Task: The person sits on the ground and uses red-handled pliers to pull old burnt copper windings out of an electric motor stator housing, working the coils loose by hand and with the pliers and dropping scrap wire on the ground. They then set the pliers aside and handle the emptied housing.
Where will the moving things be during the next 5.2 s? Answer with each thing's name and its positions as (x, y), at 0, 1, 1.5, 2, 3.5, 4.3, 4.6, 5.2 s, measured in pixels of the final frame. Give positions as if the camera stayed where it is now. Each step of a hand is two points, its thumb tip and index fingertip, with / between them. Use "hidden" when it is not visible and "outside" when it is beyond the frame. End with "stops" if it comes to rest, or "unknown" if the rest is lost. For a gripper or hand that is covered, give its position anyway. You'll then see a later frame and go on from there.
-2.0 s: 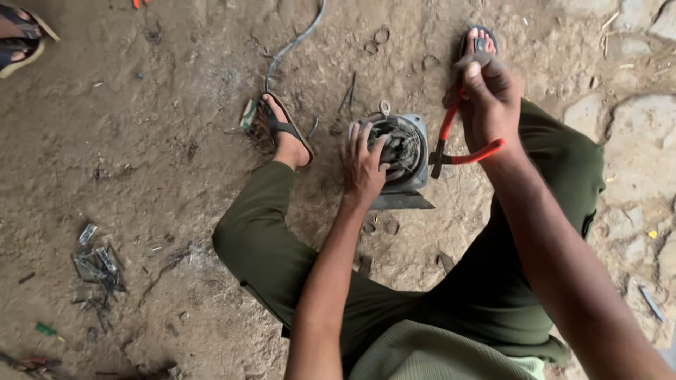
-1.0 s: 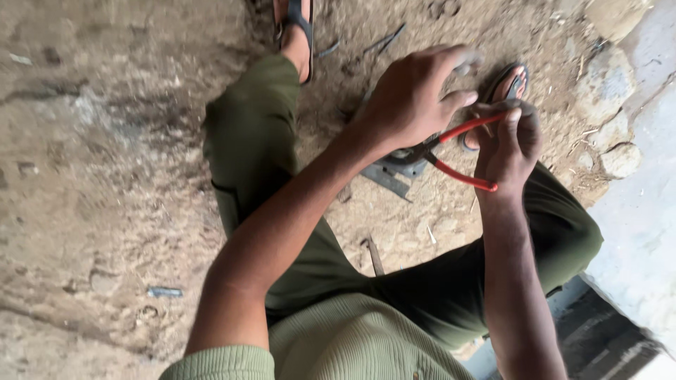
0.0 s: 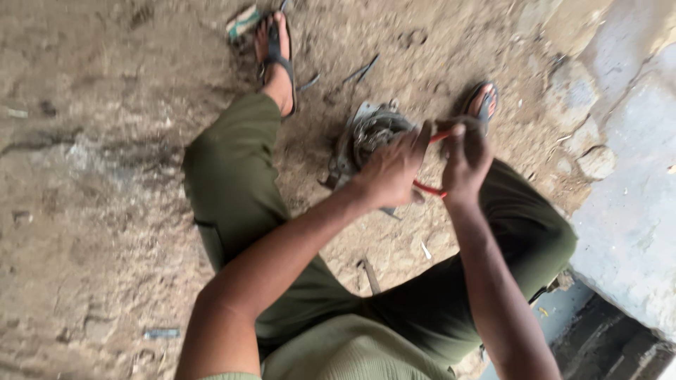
red-handled pliers: (427, 167) (422, 141) (446, 155) (428, 167) (444, 158) (451, 164) (438, 186) (463, 178)
left hand: (419, 200)/(423, 127) (418, 191)/(428, 149) (426, 192)/(430, 151) (459, 219)/(453, 162) (459, 200)/(461, 154) (474, 178)/(464, 135) (468, 192)/(448, 134) (486, 174)/(469, 148)
right hand: (454, 127)/(447, 126) (415, 151)/(433, 122) (407, 166)/(427, 139) (456, 174)/(479, 151) (452, 136)/(469, 137) (472, 130)/(478, 136) (430, 155)/(438, 147) (491, 133)/(496, 141)

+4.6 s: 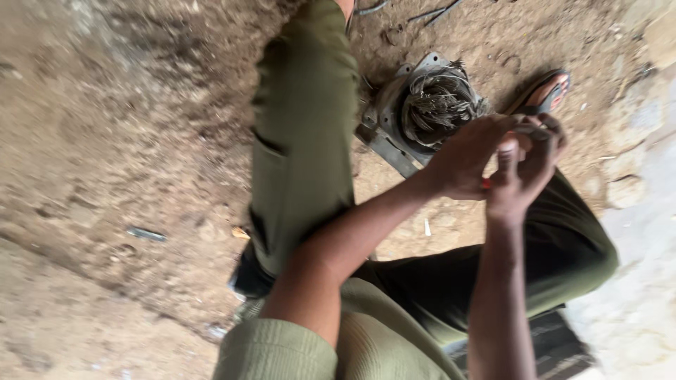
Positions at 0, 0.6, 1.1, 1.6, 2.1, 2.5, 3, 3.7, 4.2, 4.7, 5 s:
red-handled pliers: (488, 174) (513, 173) (501, 163) (519, 163) (489, 146) (547, 183) (567, 209) (530, 195) (544, 191) (541, 181) (541, 180)
left hand: (512, 189)/(521, 119) (539, 176)/(533, 141) (512, 183)/(515, 139) (522, 185)/(532, 128) (483, 156)/(487, 125) (513, 195)/(553, 150) (397, 135)/(405, 125) (390, 128)/(387, 122) (400, 129)/(393, 120) (380, 142)/(380, 126) (378, 129)/(373, 124)
right hand: (503, 139)/(512, 132) (572, 134)/(568, 143) (537, 131)/(540, 150) (579, 136)/(570, 134) (600, 166)/(583, 116) (581, 154)/(598, 136) (615, 182)/(592, 181) (568, 164)/(556, 175) (580, 161)/(573, 147) (566, 144)/(562, 133) (569, 155)/(564, 135)

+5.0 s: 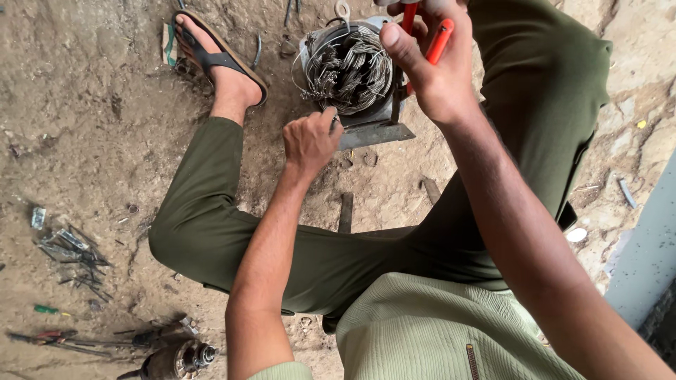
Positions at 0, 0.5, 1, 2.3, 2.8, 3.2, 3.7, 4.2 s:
red-handled pliers: (410, 70) (418, 73) (417, 73) (439, 73) (436, 71) stops
left hand: (336, 118)/(331, 119) (323, 114)/(320, 102) (335, 121)/(316, 101) (310, 68)/(256, 37) (331, 117)/(302, 109) (387, 130)/(343, 98) (392, 119)/(343, 97) (421, 120)/(362, 99)
right hand: (389, 40)/(392, 10) (414, 21)/(414, 7) (413, 14)/outside (461, 11)/(460, 6) (461, 16)/(458, 29) unknown

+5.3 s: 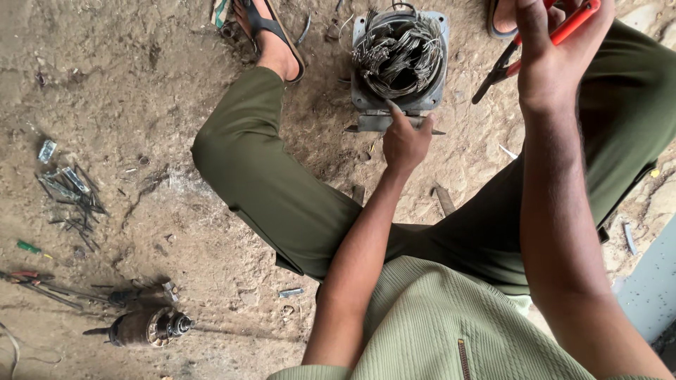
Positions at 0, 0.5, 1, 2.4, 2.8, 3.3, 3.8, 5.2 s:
red-handled pliers: (511, 63) (515, 58) (502, 55) (430, 48) (419, 59) (414, 66) (432, 110) (406, 80)
left hand: (432, 112)/(386, 98) (411, 92)/(411, 99) (426, 51)/(423, 60) (385, 35)/(387, 33) (389, 34)/(392, 22) (391, 37)/(411, 7) (537, 114)/(521, 66) (490, 51)/outside
right hand: outside outside (497, 26)/outside (408, 74)/(423, 12) (404, 83)/(406, 35) (406, 101)/(409, 61) (443, 131)/(475, 94) (400, 80)/(408, 48)

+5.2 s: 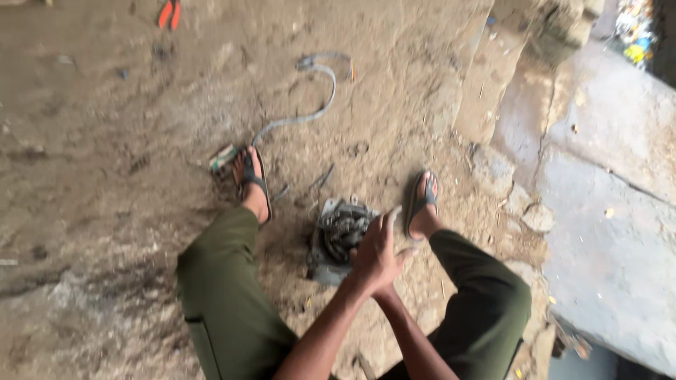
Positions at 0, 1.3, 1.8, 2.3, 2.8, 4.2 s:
red-handled pliers: (357, 255) (364, 228) (357, 236) (375, 238) (368, 257) (356, 225)
left hand: (417, 251)/(396, 206) (397, 241)/(376, 219) (388, 241)/(367, 234) (407, 247)/(385, 231) (438, 253)/(415, 240) (355, 205)/(360, 214)
right hand: (348, 255)/(357, 234) (337, 246)/(352, 223) (338, 245)/(348, 224) (375, 243)/(357, 227) (395, 247)/(387, 235) (345, 235)/(358, 206)

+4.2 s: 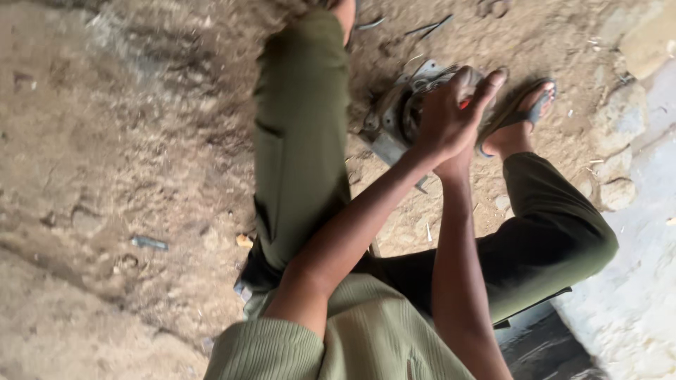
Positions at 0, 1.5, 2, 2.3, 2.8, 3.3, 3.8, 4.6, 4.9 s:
red-handled pliers: (463, 106) (567, 153) (557, 153) (549, 155) (544, 174) (546, 170) (558, 172) (560, 146) (574, 156)
bundle of burnt copper wire: hidden hidden hidden hidden hidden hidden hidden (437, 124) (444, 111)
left hand: (490, 79)/(478, 95) (406, 131)/(403, 121) (399, 126)/(397, 119) (389, 107)/(381, 105) (395, 80)/(384, 72) (410, 152)/(398, 132) (432, 156)/(408, 135) (449, 142)/(433, 117) (485, 83)/(486, 60)
right hand: (440, 111)/(474, 83) (550, 137)/(608, 122) (548, 137)/(603, 121) (545, 137)/(596, 125) (557, 146)/(576, 144) (568, 152)/(598, 148) (583, 157)/(626, 148) (606, 134)/(655, 122) (608, 142)/(652, 130)

